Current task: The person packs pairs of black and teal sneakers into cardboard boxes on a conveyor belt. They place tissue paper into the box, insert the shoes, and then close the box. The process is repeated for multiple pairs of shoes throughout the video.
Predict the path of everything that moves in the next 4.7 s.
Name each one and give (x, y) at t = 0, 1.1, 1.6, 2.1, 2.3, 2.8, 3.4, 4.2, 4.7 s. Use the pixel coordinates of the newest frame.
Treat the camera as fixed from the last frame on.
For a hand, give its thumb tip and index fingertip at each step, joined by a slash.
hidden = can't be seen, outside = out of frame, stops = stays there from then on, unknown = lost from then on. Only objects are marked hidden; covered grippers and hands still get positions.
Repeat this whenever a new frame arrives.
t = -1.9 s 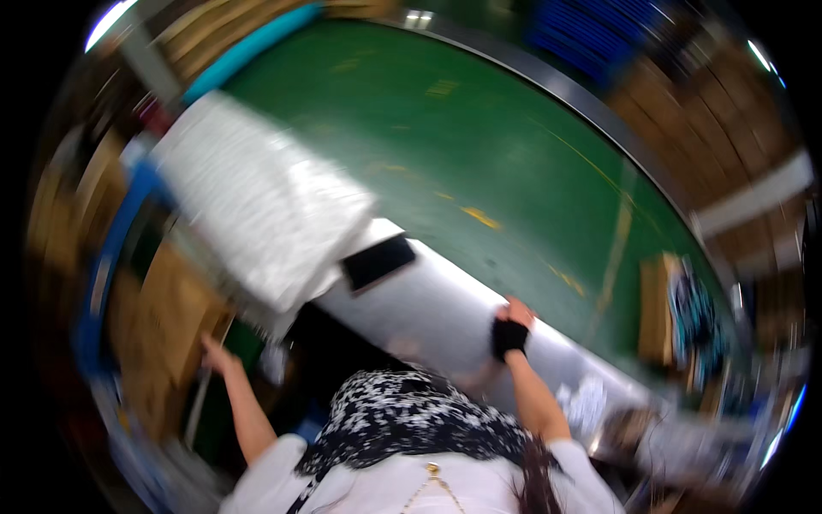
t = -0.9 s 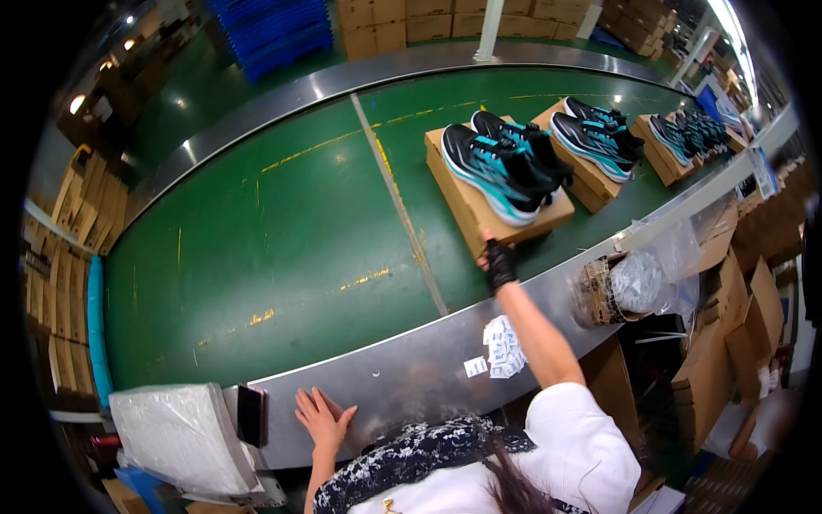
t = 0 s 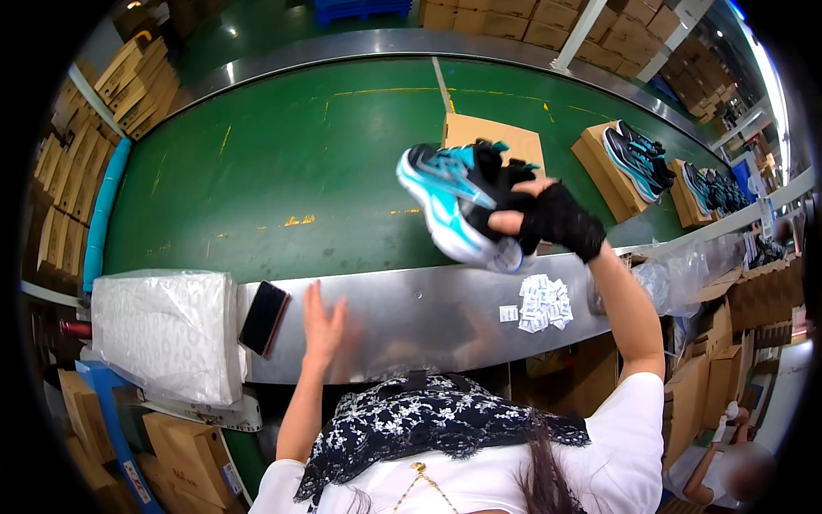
brown cardboard shoe box: (495, 144) (506, 182) (476, 188) (440, 199) (440, 199) (434, 200) (419, 198) (483, 180) (483, 180)
black and teal sneaker: (460, 208) (387, 357) stops
black and teal sneaker: (511, 177) (394, 309) stops
black smartphone: (263, 317) (263, 317) (263, 317) (270, 314) (279, 329) (297, 342) stops
small white desiccant packet: (509, 314) (509, 314) (509, 314) (504, 325) (503, 317) (321, 222) stops
white patterned tissue paper sheet: hidden hidden hidden hidden hidden (182, 335) (167, 336) (358, 179) (375, 171)
left hand: (341, 303)/(314, 283) (446, 271)/(437, 224) (369, 257)/(346, 217) (296, 304)/(266, 286) (299, 335)/(260, 322) (209, 342)/(200, 338) (117, 324)/(124, 331) (307, 163)/(317, 175) (308, 164)/(320, 173)
right hand: (493, 232)/(505, 220) (522, 238)/(532, 216) (571, 218)/(569, 202) (511, 326)/(513, 315) (512, 314)/(511, 309) (376, 296)/(375, 266) (374, 291)/(368, 266) (379, 270)/(381, 240) (403, 274)/(395, 246)

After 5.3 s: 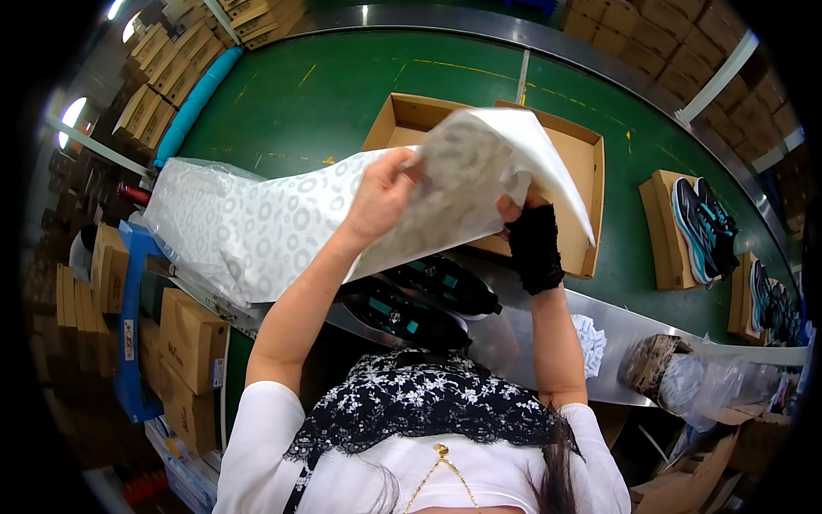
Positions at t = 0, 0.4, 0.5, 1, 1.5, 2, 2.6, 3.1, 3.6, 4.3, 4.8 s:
white patterned tissue paper sheet: (469, 173) (501, 129) (484, 137) (513, 98) (469, 101) (612, 85) (458, 136) (444, 132) (560, 137) (474, 207) (412, 113)
white patterned tissue paper sheet: hidden (380, 201) (328, 200) (239, 230) (287, 192) stops
left hand: (414, 169)/(420, 164) (425, 232)/(408, 223) (352, 215)/(329, 211) (263, 244)/(262, 234) (354, 220)/(373, 220) (335, 48)/(400, 85) (423, 82)/(456, 107) (368, 118)/(410, 123) (406, 50)/(469, 80) (507, 132)/(519, 139) (324, 152)/(306, 146)
right hand: (492, 195)/(495, 189) (571, 185)/(561, 176) (604, 191)/(595, 182) (643, 249)/(641, 253) (625, 324)/(640, 320) (556, 344)/(568, 340) (530, 334)/(535, 331) (611, 302)/(602, 308) (578, 314)/(571, 322) (506, 356)/(501, 363) (579, 249)/(576, 252)

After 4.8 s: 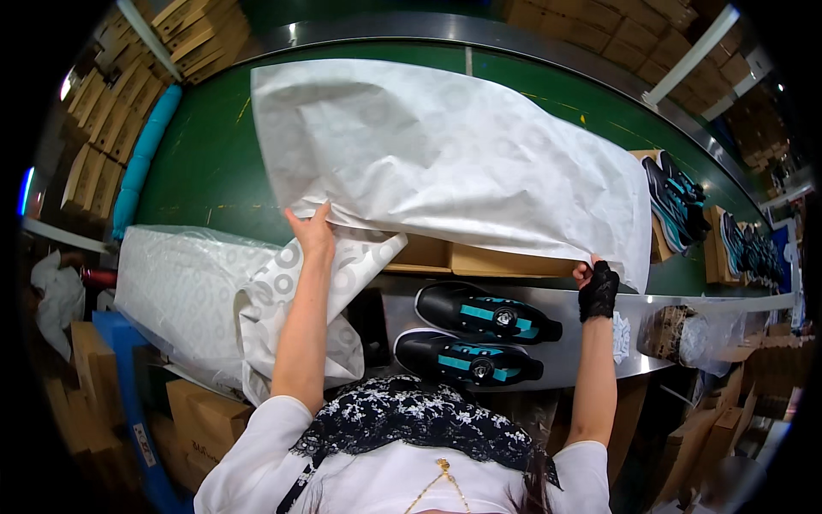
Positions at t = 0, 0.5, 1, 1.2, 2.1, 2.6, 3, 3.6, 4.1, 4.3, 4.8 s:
brown cardboard shoe box: (456, 260) (456, 260) (456, 260) (456, 260) (456, 260) (456, 260) (456, 260) (456, 260) (505, 205) (503, 209) (495, 162)
black and teal sneaker: (467, 359) (467, 361) (505, 290) (533, 196) hidden hidden hidden hidden hidden hidden hidden
black and teal sneaker: (487, 314) (487, 314) (487, 314) (487, 314) (495, 314) (534, 314) (491, 217) (480, 201) hidden hidden hidden
white patterned tissue paper sheet: (456, 161) (462, 172) (496, 169) (450, 157) (494, 193) (496, 199) (496, 199) (496, 199) (496, 199) hidden hidden
left hand: (328, 201)/(300, 194) (318, 200)/(320, 200) (360, 203)/(361, 202) (341, 199)/(340, 200) (442, 238)/(443, 199) (488, 347)/(495, 289) (457, 268)/(445, 223) (480, 212)/(467, 227) (408, 191)/(424, 203) (454, 215)/(445, 218) (409, 139)/(434, 156)
right hand: (596, 257)/(593, 258) (541, 361)/(551, 349) (548, 324)/(545, 329) (539, 236)/(538, 242) (517, 326)/(535, 307) (530, 337)/(540, 311) (532, 259)/(546, 237) (517, 318)/(521, 303) (546, 293)/(556, 270) (540, 290)/(536, 262) (540, 269)/(577, 249)

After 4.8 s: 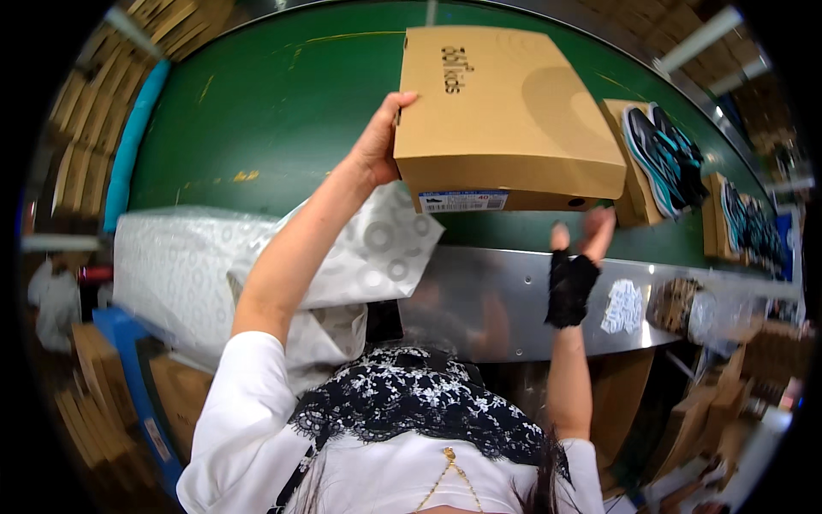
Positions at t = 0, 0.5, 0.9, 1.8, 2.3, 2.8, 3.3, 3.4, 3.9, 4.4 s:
brown cardboard shoe box: (503, 118) (164, 288) (227, 471) (247, 431) (261, 471) (182, 461) (182, 461) (182, 461) hidden hidden
brown cardboard shoe box: (632, 173) (632, 173) (632, 173) (632, 173) (632, 173) (632, 173) (632, 173) (632, 173) (601, 92) (641, 128)
white patterned tissue paper sheet: (360, 263) (310, 303) (385, 290) (382, 348) (309, 372) (246, 415) outside (500, 444) (236, 258) (210, 160)
left hand: (412, 92)/(438, 110) (137, 387)/(138, 354) (263, 507)/(255, 485) (268, 464)/(270, 450) (294, 503)/(289, 487) (191, 460)/(183, 438) (397, 390)/(380, 348) (366, 352)/(370, 332) (63, 340)/(64, 329) (201, 345)/(207, 342)
right hand: (552, 230)/(590, 210) (458, 217)/(442, 225) (442, 199)/(435, 198) (389, 242)/(382, 240) (314, 268)/(311, 264) (408, 291)/(413, 254) (587, 259)/(572, 251) (600, 218)/(573, 204) (650, 136)/(637, 144) (651, 200)/(636, 200)

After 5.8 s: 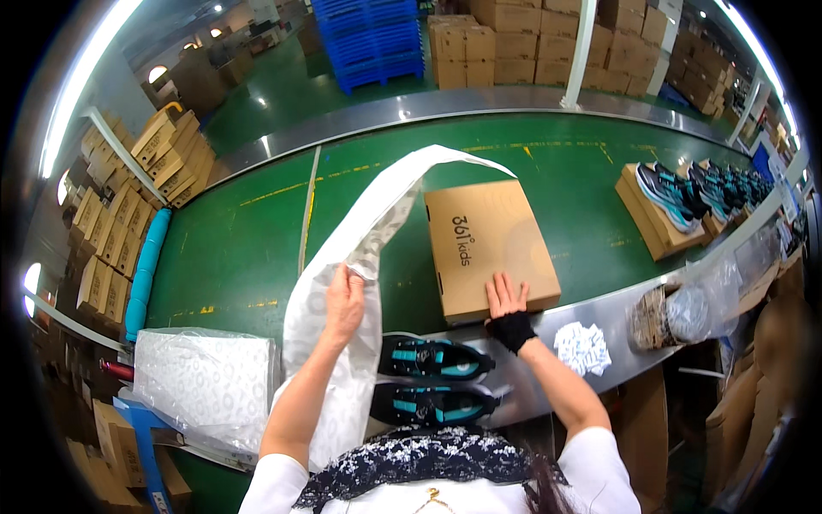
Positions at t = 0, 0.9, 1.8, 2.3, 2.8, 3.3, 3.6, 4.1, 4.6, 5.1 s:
black and teal sneaker: (434, 405) (434, 405) (434, 405) (434, 405) (434, 405) (434, 405) (434, 405) (425, 393) (403, 294) (380, 322)
white patterned tissue paper sheet: (347, 283) (351, 277) (393, 294) (408, 286) (464, 205) (510, 271) (503, 263) (442, 242) (431, 249) (410, 231)
white patterned tissue paper sheet: hidden hidden hidden hidden (368, 299) (267, 363) (277, 306) stops
left hand: (357, 273)/(357, 262) (361, 291)/(360, 282) (430, 279)/(404, 241) (450, 255)/(452, 250) (442, 325)/(432, 323) (310, 306)/(296, 281) (394, 284)/(383, 264) (332, 289)/(338, 275) (307, 268)/(311, 265) (386, 267)/(384, 241)
right hand: (490, 315)/(488, 284) (552, 337)/(564, 330) (459, 212)/(457, 219) (465, 223)/(462, 224) (528, 200)/(527, 202) (629, 251)/(628, 250) (624, 267)/(623, 266) (502, 412)/(501, 394) (477, 340)/(485, 347) (389, 328)/(394, 316)

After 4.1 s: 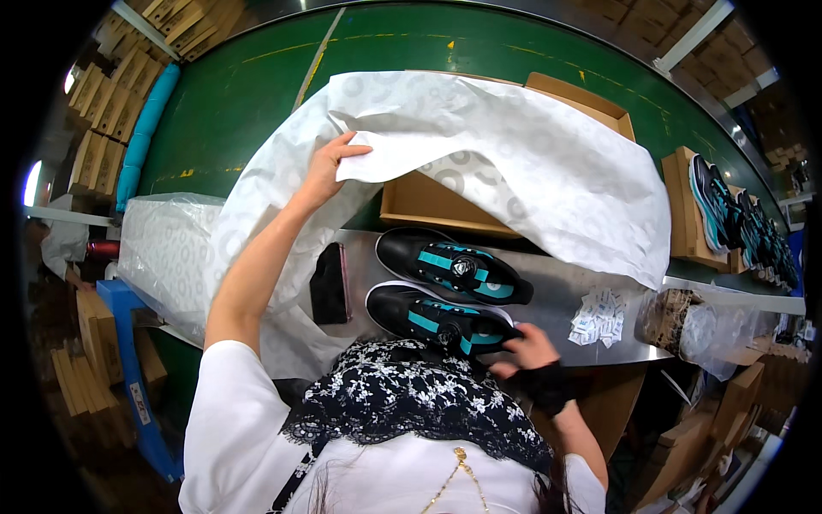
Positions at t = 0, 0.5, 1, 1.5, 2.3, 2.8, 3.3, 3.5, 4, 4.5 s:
brown cardboard shoe box: (488, 186) (488, 186) (488, 186) (488, 186) (488, 186) (484, 159) (506, 160) (500, 169) (506, 151) (380, 67)
black and teal sneaker: (443, 321) (466, 208) (405, 215) (404, 213) hidden hidden hidden hidden hidden hidden
black and teal sneaker: (452, 267) (452, 267) (452, 267) (458, 272) (446, 169) (452, 157) hidden hidden hidden hidden
white patterned tissue paper sheet: (514, 148) (501, 153) (489, 124) (502, 159) (514, 125) (514, 125) hidden hidden hidden hidden
white patterned tissue paper sheet: (270, 231) (270, 231) (270, 231) (270, 231) (270, 231) (270, 231) (270, 231) (270, 231) (270, 231) (356, 271)
left hand: (356, 164)/(367, 149) (330, 134)/(336, 131) (434, 156)/(440, 123) (434, 160)/(436, 116) (399, 184)/(389, 134) (444, 140)/(441, 160) (380, 142)/(388, 151) (456, 176)/(442, 170) (451, 140)/(467, 153) (266, 84)/(316, 72)
right hand: (509, 356)/(515, 336) (527, 286)/(530, 293) (413, 223)/(421, 209) (510, 306)/(525, 285) (506, 208)/(527, 185) (516, 242)/(509, 238) (541, 251)/(532, 225) (532, 254)/(521, 229) (560, 223)/(551, 196) (398, 295)/(390, 265)

